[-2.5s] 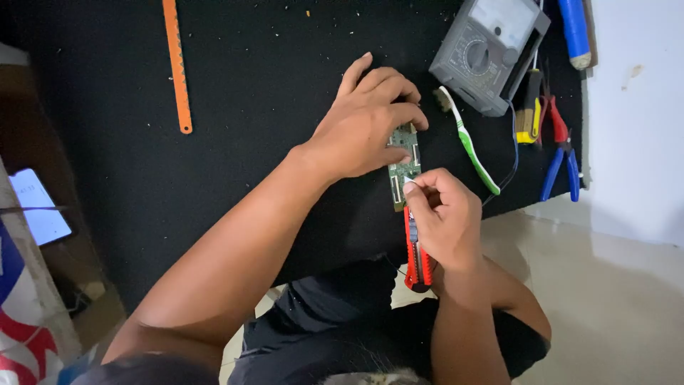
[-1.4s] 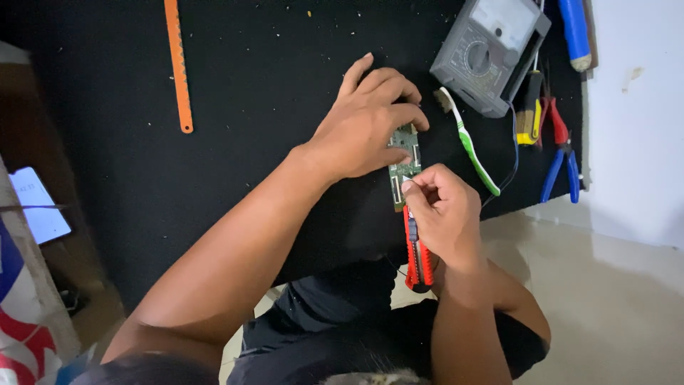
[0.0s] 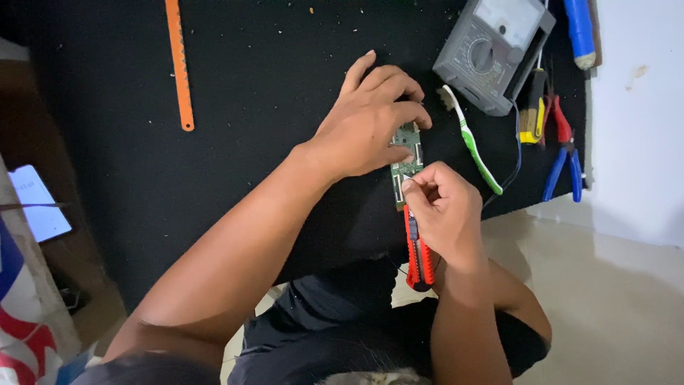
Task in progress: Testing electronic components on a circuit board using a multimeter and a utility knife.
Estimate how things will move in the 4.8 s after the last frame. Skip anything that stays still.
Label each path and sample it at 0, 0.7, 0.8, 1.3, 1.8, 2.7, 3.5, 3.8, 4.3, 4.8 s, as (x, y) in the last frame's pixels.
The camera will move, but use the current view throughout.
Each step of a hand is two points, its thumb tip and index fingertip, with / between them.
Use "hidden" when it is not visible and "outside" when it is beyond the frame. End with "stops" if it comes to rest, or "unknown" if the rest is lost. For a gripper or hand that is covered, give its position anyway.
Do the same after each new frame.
right hand: (409, 187)/(411, 190) (408, 185)/(413, 189) (406, 187)/(411, 189) (408, 184)/(412, 190) (409, 183)/(413, 188) (438, 186)/(440, 189) stops

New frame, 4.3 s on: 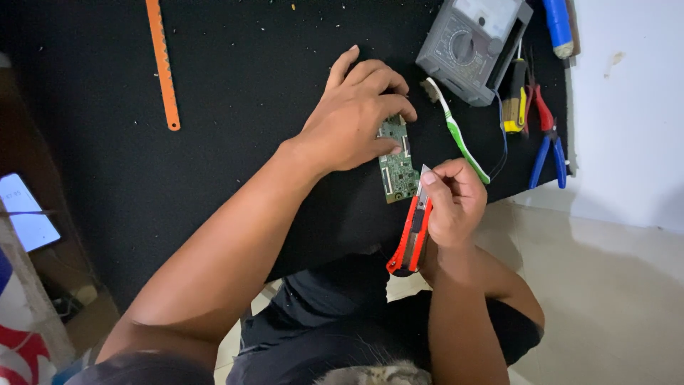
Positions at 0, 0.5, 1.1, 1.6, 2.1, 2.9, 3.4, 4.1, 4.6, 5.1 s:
small green circuit board: (394, 153) (394, 153) (394, 153) (394, 153) (393, 154) (394, 155) (395, 160) (400, 137) (403, 152) (396, 163)
left hand: (388, 147)/(404, 120) (387, 147)/(403, 122) (386, 136)/(402, 121) (386, 123)/(400, 120) (371, 114)/(402, 112) (379, 118)/(409, 99) (387, 127)/(424, 95) (397, 106)/(412, 79) (403, 126)/(412, 107) (396, 154)/(413, 128)
right hand: (431, 180)/(432, 181) (430, 180)/(433, 181) (431, 179)/(434, 179) (430, 180)/(433, 179) (431, 179)/(433, 179) (431, 180)/(432, 181) (432, 181)/(434, 182) (451, 179)/(448, 181) (453, 174)/(452, 175) (445, 173)/(447, 182)

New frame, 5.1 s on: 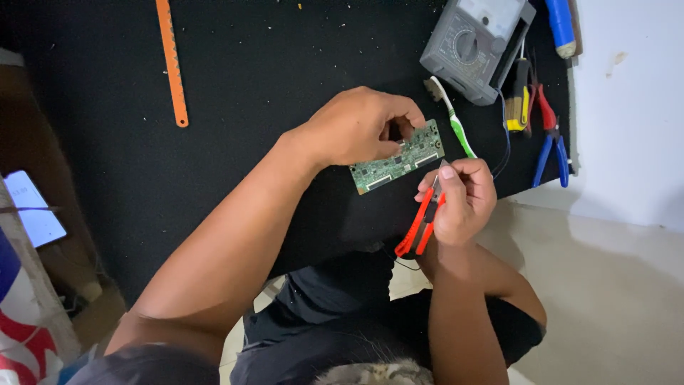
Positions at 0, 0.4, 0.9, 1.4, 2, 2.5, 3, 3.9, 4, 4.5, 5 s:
small green circuit board: (398, 158) (395, 157) (396, 159) (397, 158) (401, 144) (357, 101) (322, 65) (433, 150) stops
red utility knife: (426, 212) (424, 213) (421, 214) (421, 214) (425, 201) (440, 199) (449, 198) (418, 246) (441, 258) (392, 116) (262, 26)
left hand: (398, 150)/(415, 123) (394, 150)/(414, 125) (393, 150)/(414, 126) (395, 151)/(413, 128) (393, 132)/(408, 110) unknown
right hand: (448, 168)/(450, 177) (442, 173)/(445, 175) (428, 171)/(434, 170) (427, 172)/(433, 172) (435, 151)/(435, 154) unknown

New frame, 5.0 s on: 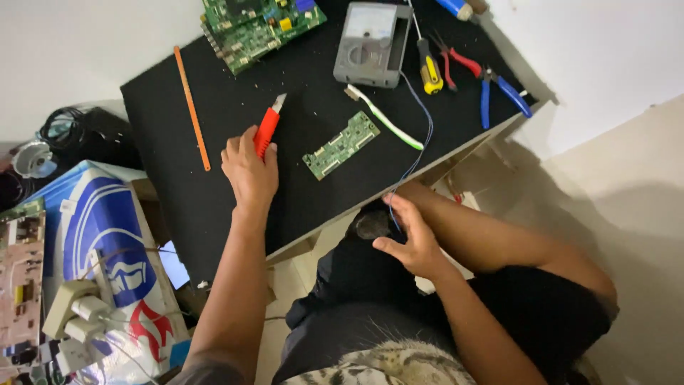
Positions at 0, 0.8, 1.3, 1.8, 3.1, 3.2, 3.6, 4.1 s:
red utility knife: (267, 128) (254, 159) stops
black multimeter probe: hidden hidden hidden hidden hidden (375, 283) (354, 319) hidden
left hand: (275, 148)/(257, 130) outside (243, 91)/(228, 76) (379, 269)/(386, 250) (428, 275)/(434, 273) (374, 288)/(386, 283) (361, 302)/(368, 291) (297, 160)/(321, 143)
right hand: (374, 242)/(389, 197) (393, 226)/(381, 227) (385, 235)/(378, 231) (454, 232)/(441, 226) unknown

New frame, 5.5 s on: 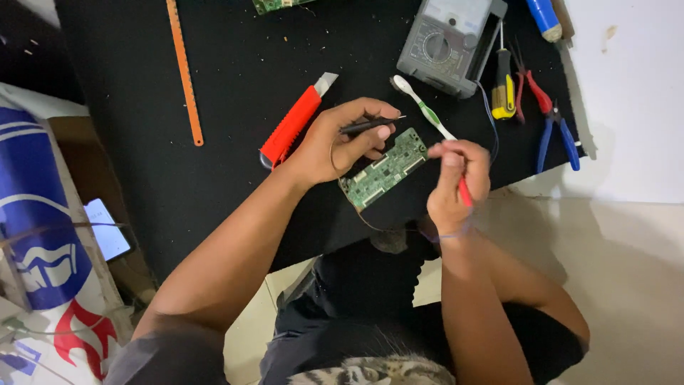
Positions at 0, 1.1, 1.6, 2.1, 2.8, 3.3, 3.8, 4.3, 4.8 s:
small green circuit board: (385, 171) (386, 176) (390, 174) (391, 172) (393, 169) (392, 152) (383, 157) stops
black multimeter probe: (370, 124) (371, 133) hidden hidden hidden (378, 142) (379, 123) (370, 120) (373, 133)
red multimeter probe: (461, 182) (435, 164) (428, 164) (428, 167) (427, 170) (460, 159) (464, 164) (449, 162) (435, 166)
left hand: (384, 133)/(393, 118) (394, 150)/(396, 116) (372, 204)/(404, 151) (363, 140)/(383, 123) (356, 183)/(396, 155) (375, 147)/(406, 126) (395, 126)/(404, 105) (384, 136)/(387, 126) (387, 145)/(389, 137)
right hand: (450, 152)/(443, 150) (396, 163)/(420, 138) (400, 163)/(414, 138) unknown

